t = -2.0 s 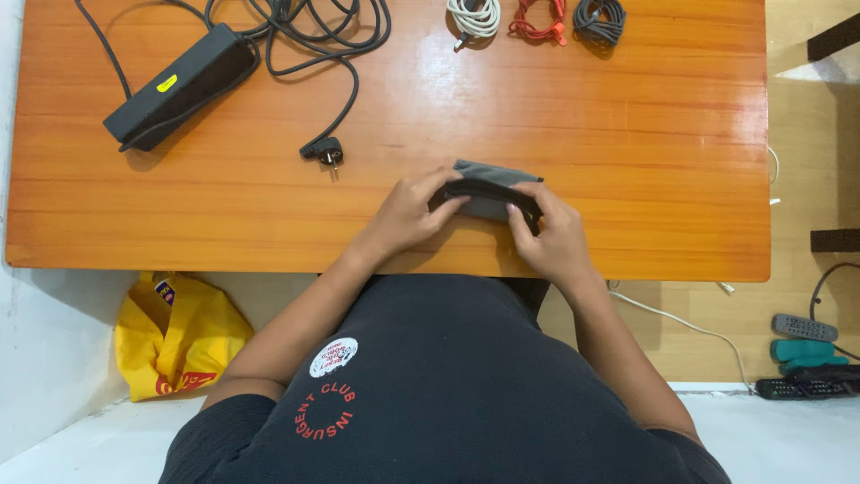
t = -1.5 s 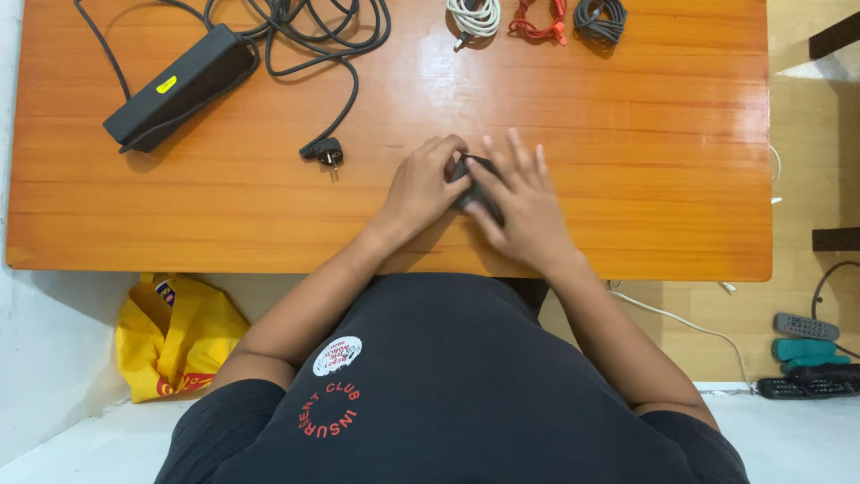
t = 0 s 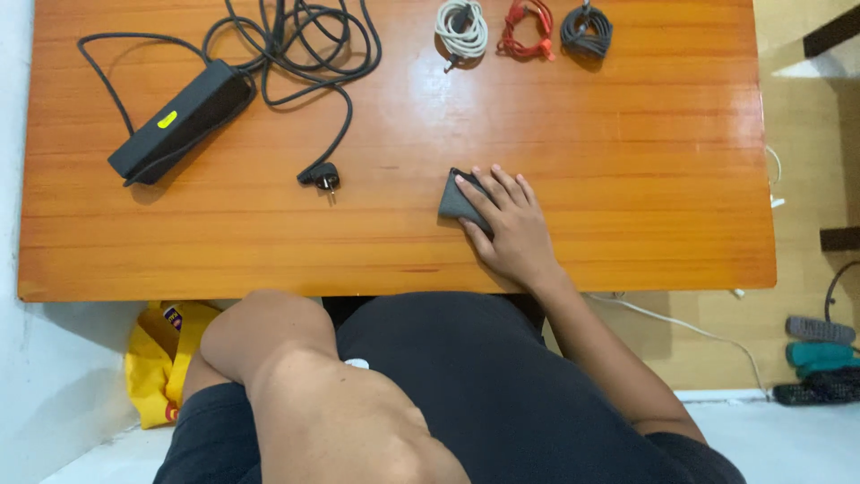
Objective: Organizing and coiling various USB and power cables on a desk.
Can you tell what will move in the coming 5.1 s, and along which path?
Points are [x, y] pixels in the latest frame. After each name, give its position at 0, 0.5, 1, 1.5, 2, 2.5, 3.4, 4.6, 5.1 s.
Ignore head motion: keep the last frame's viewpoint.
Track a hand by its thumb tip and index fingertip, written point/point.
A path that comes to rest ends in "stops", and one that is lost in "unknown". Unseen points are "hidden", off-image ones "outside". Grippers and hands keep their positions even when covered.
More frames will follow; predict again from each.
gray folded cloth with black trim: [461, 200] [450, 191] [501, 175] [469, 169] [496, 150] [488, 153] [506, 152] [499, 182] [500, 196]
black power adapter cord with plug: [304, 73] [304, 73] [316, 79] [308, 68] [314, 49] stops
left hand: outside [432, 335]/[399, 324] [362, 203]/[339, 178] [442, 177]/[447, 164] [469, 165]/[456, 146] [461, 166]/[462, 151] [451, 153]/[454, 138] [466, 181]/[467, 162] [468, 199]/[477, 177]
right hand: [462, 222]/[460, 180] [461, 213]/[451, 174] [540, 138]/[498, 117] [470, 205]/[464, 133] [499, 137]/[483, 121] [479, 157]/[482, 122] [536, 118]/[483, 126] [485, 176]/[465, 178] [483, 195]/[465, 198]

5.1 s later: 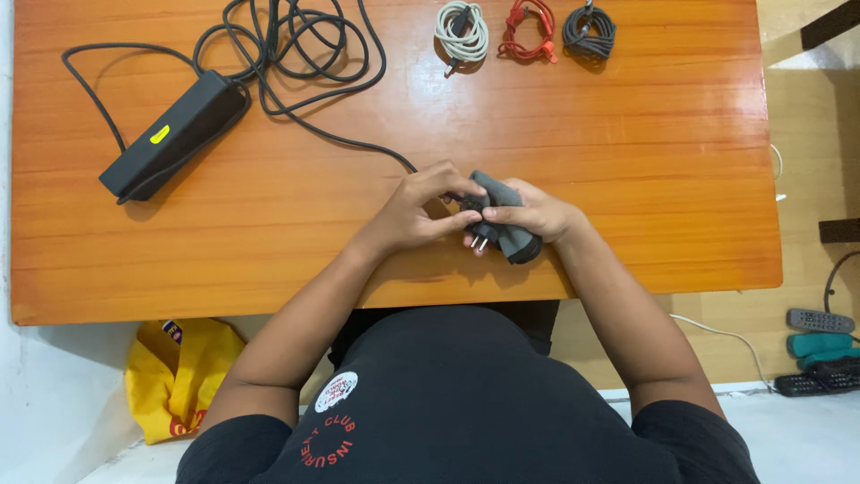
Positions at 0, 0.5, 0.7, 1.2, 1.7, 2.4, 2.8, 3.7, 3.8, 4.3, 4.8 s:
gray folded cloth with black trim: [505, 212] [508, 194] [502, 183] [490, 190] [488, 200] [472, 210] [461, 189] [451, 200] [458, 196] [459, 185] [461, 184]
left hand: [473, 219]/[482, 197] [464, 196]/[437, 172] [484, 218]/[469, 181] [476, 204]/[464, 137] [474, 210]/[465, 141] [464, 203]/[461, 143] [433, 170]/[433, 155] [440, 169]/[428, 104] [444, 172]/[434, 103] [452, 168]/[431, 154] [442, 155]/[438, 149]
right hand: [488, 212]/[469, 215] [492, 210]/[482, 196] [482, 186]/[475, 175] [491, 177]/[463, 159] [473, 195]/[466, 168] [475, 192]/[459, 157] [506, 163]/[516, 113] [448, 159]/[434, 155] [458, 155]/[449, 165] [463, 141]/[450, 134] [446, 156]/[459, 127]

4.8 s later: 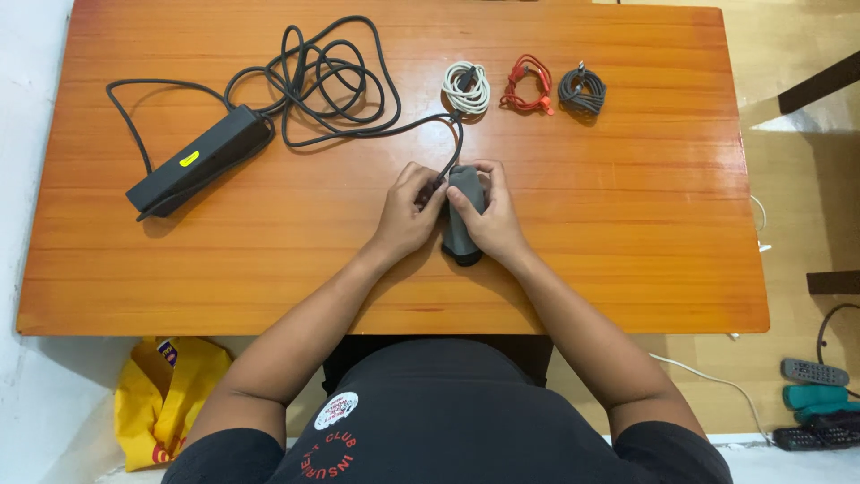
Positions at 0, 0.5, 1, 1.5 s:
gray folded cloth with black trim: [464, 218] [463, 223] [474, 225] [484, 215]
left hand: [447, 190]/[443, 185] [446, 193]/[465, 186] [463, 222]/[469, 164] [446, 244]/[454, 163]
right hand: [451, 192]/[463, 167] [479, 177]/[443, 178] [473, 183]/[457, 188] [486, 168]/[471, 178]

